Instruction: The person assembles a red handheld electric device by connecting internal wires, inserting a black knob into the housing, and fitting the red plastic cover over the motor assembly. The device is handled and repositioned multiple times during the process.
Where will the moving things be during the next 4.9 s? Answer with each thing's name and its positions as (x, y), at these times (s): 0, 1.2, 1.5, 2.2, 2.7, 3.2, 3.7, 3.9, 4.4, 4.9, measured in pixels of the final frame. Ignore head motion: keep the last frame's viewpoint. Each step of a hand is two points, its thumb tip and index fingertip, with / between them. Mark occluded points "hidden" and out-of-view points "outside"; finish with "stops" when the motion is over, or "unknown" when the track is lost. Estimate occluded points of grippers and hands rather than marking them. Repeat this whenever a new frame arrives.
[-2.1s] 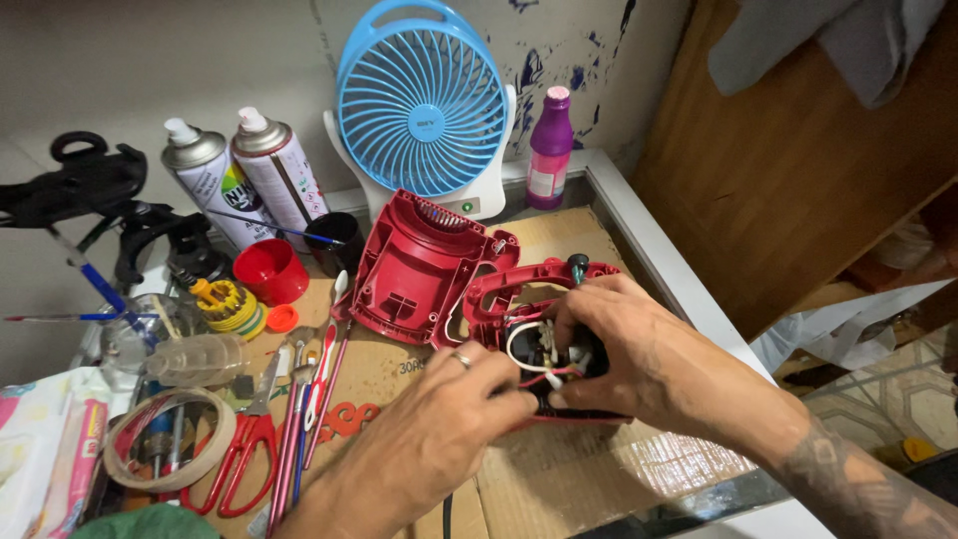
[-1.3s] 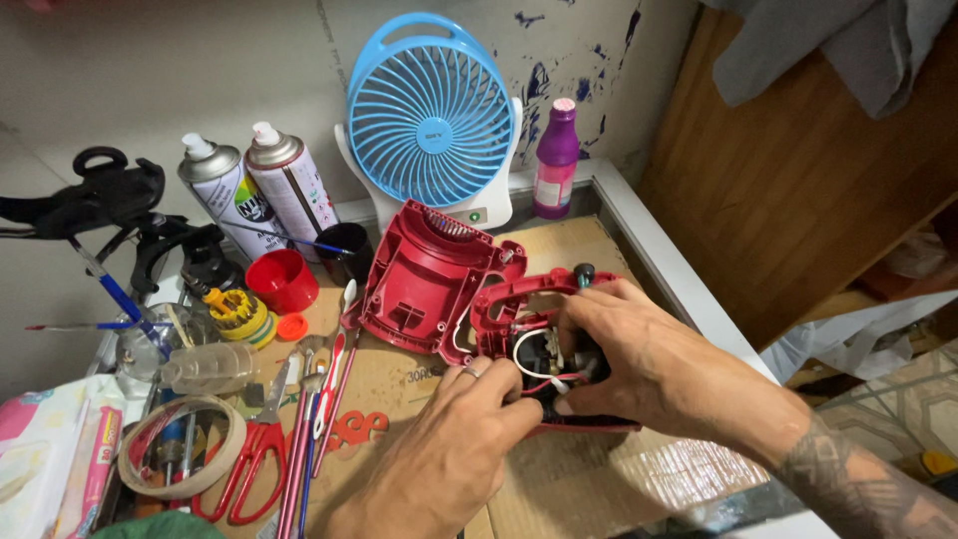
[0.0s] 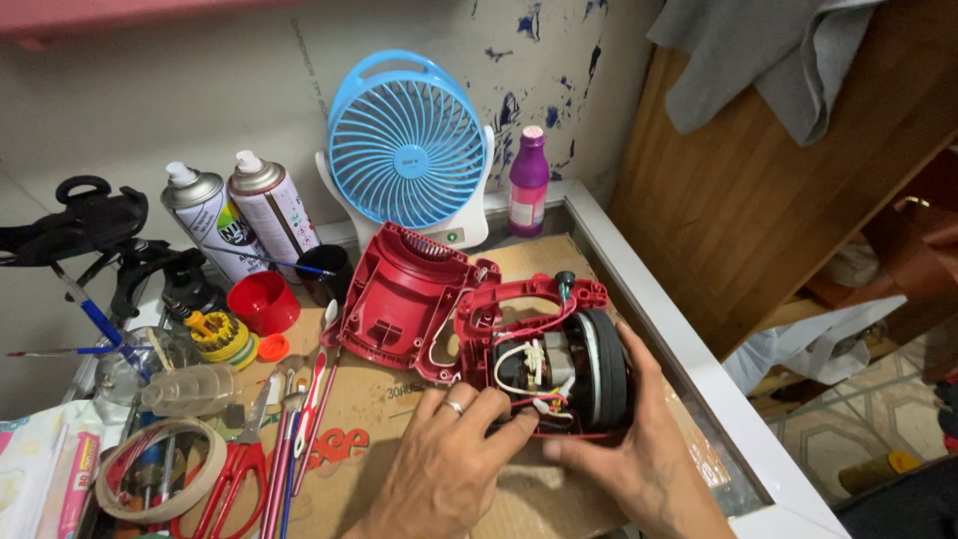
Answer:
left hand: (501, 447)/(528, 412) (534, 430)/(479, 343) (527, 426)/(479, 342) (527, 418)/(477, 340) (538, 408)/(476, 335) (541, 399)/(480, 338) (538, 404)/(480, 333) (463, 378)/(463, 335) (463, 328)/(487, 321) (468, 342)/(496, 338)
right hand: (544, 450)/(615, 319) (591, 436)/(605, 332) (608, 440)/(592, 394) (586, 428)/(581, 399) (588, 422)/(566, 378) (574, 429)/(581, 363) (541, 388)/(577, 298) (547, 396)/(582, 310) (557, 400)/(595, 319) (551, 402)/(596, 327)

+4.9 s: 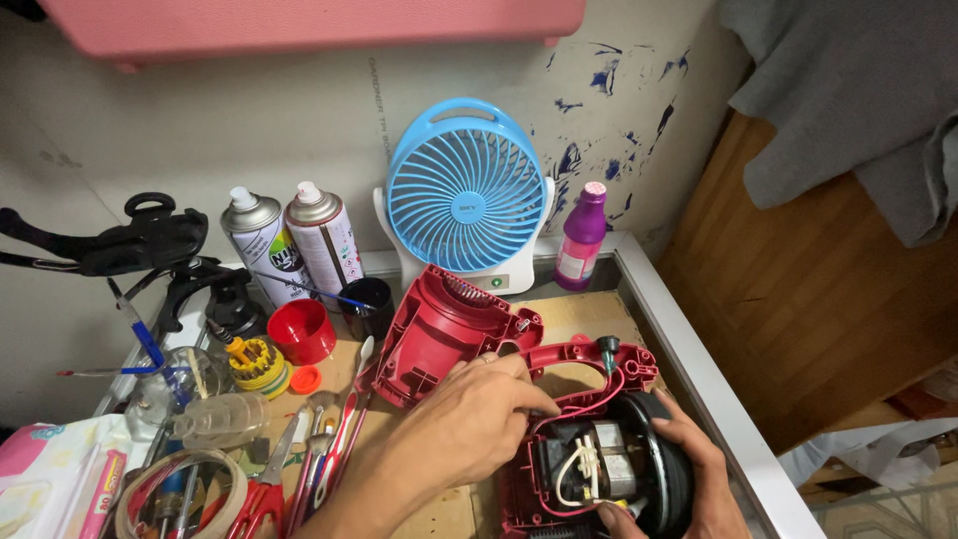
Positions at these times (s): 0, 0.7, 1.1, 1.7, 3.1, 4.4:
left hand: (521, 415)/(550, 413) (542, 411)/(535, 400) (545, 411)/(540, 399) (538, 406)/(537, 397) (553, 415)/(539, 344) (552, 476)/(531, 429)
right hand: (602, 491)/(661, 416) (607, 494)/(663, 417) (606, 497)/(659, 416) (604, 495)/(653, 411) (609, 389)/(614, 364) (610, 383)/(633, 335)

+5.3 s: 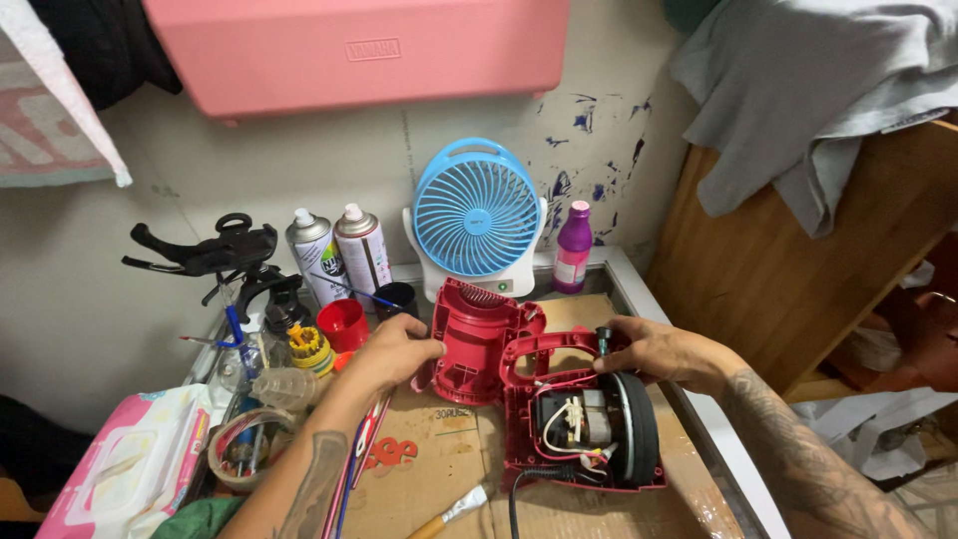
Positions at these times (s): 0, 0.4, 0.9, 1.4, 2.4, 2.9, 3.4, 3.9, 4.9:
red device housing with motor and cord: (581, 412) (581, 410) (581, 409) (606, 426) (632, 439) (588, 415) (587, 421) (598, 422) (590, 437)
red plastic cover half: (479, 341) (476, 346) (460, 328) (531, 371) (558, 386) (601, 403) (604, 406) (593, 410) (588, 405)
left hand: (439, 347)/(427, 337) (452, 350)/(454, 358) (448, 378)/(459, 347) (506, 453)/(490, 331) (516, 459)/(507, 338) (564, 483)/(565, 366) (574, 488)/(579, 373) (573, 486)/(581, 378) (520, 385)/(512, 392)
right hand: (595, 364)/(612, 327) (596, 365)/(614, 324) (599, 363)/(609, 326) (600, 363)/(598, 344) (605, 360)/(591, 335) (614, 365)/(596, 337) (630, 356)/(603, 343) (661, 358)/(614, 350) (638, 410)/(640, 351)

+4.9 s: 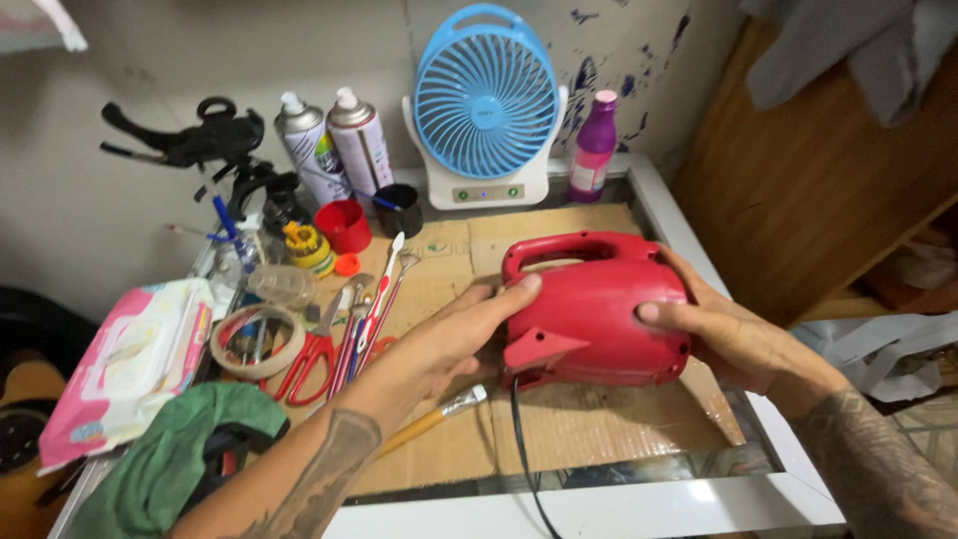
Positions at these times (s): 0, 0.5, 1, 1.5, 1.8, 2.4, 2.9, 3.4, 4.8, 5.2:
red device housing with motor and cord: (596, 341) (591, 339) (594, 339) (595, 339) (595, 339) (595, 348) (607, 350) (636, 304) (628, 299) (628, 299)
red plastic cover half: (596, 310) (590, 305) (593, 306) (594, 305) (592, 305) (596, 317) (609, 322) (643, 313) (625, 322) (626, 321)
left hand: (524, 286)/(516, 296) (490, 354)/(504, 354) (534, 372)/(519, 275) (551, 357)/(535, 255) (544, 368)/(536, 267) (563, 301)/(570, 300) (581, 294)/(583, 293) (627, 358)/(560, 275) (588, 390)/(552, 262) (575, 391)/(549, 270)
right hand: (650, 313)/(658, 256) (647, 297)/(656, 257) (650, 289)/(660, 252) (633, 316)/(675, 257) (633, 324)/(682, 257) (632, 344)/(676, 256) (651, 355)/(656, 269) (695, 353)/(668, 291) (646, 398)/(658, 260) (647, 401)/(662, 260)

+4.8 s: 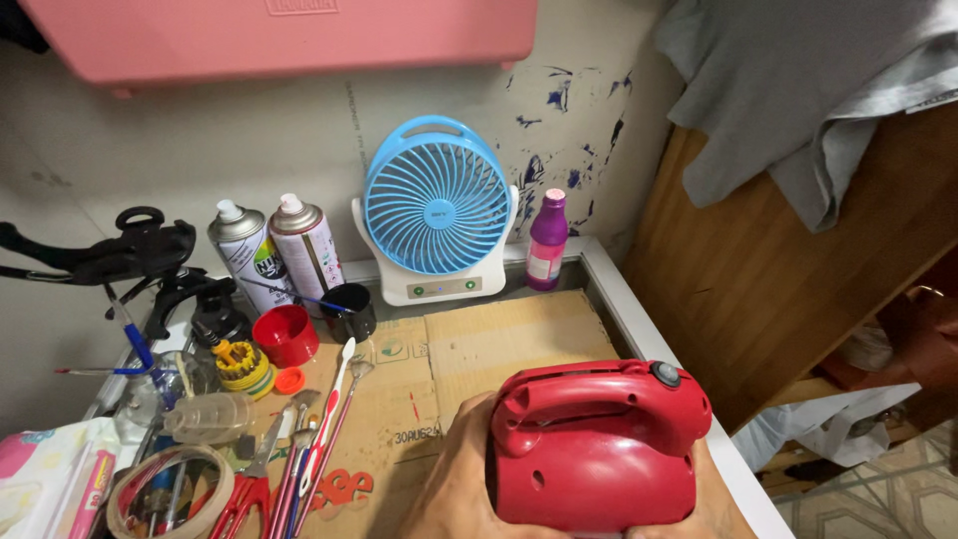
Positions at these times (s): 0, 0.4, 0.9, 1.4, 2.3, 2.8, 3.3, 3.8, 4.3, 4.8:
red device housing with motor and cord: (596, 427) (596, 425) (586, 423) (587, 433) (558, 462) (556, 465) (556, 465) (556, 444) (555, 440) (552, 435)
red plastic cover half: (596, 457) (596, 454) (586, 450) (587, 456) (560, 431) (558, 399) (574, 378) (591, 349) (591, 339) (643, 325)
left hand: (564, 538)/(516, 387) outside/(512, 393) (556, 531)/(519, 389) (553, 529)/(519, 393) (525, 427)/(525, 428) (505, 377)/(501, 392) (464, 336)/(489, 362) (504, 465)/(503, 425) (509, 472)/(501, 422) (509, 478)/(506, 425)
right hand: outside/(621, 381) outside/(625, 381) outside/(627, 388) outside/(640, 376) (608, 519)/(583, 346) (601, 467)/(600, 338) (623, 429)/(617, 321) (637, 397)/(625, 318) (646, 385)/(628, 313) (721, 378)/(664, 329)

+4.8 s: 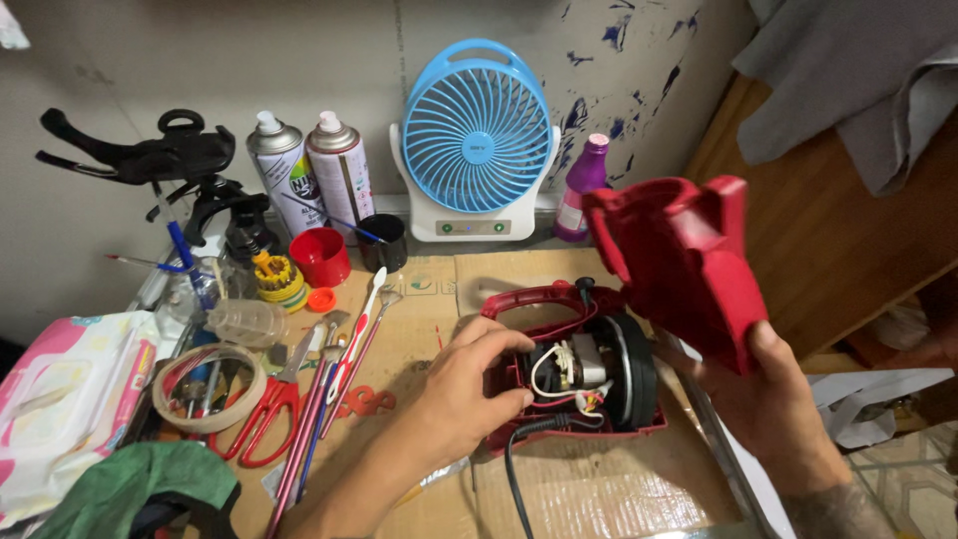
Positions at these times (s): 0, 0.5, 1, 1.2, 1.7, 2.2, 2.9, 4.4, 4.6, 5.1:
red plastic cover half: (681, 266) (760, 273) (750, 301) (742, 296) (730, 299) (726, 301) (728, 303) (709, 308) (694, 316) (691, 314)
left hand: (527, 398)/(529, 349) (529, 396)/(533, 349) (527, 395)/(528, 343) (523, 393)/(525, 340) (526, 390)/(529, 343) (526, 393)/(526, 346) (510, 369)/(526, 346) (533, 404)/(532, 343) (540, 416)/(528, 340) (534, 413)/(533, 333)
right hand: (759, 322)/(701, 275) (848, 337)/(762, 277) (821, 361)/(757, 309) (819, 361)/(757, 311) (815, 356)/(745, 311) (812, 357)/(744, 313) (812, 360)/(743, 311) (784, 375)/(739, 327) (746, 383)/(737, 327) (729, 363)/(741, 326)

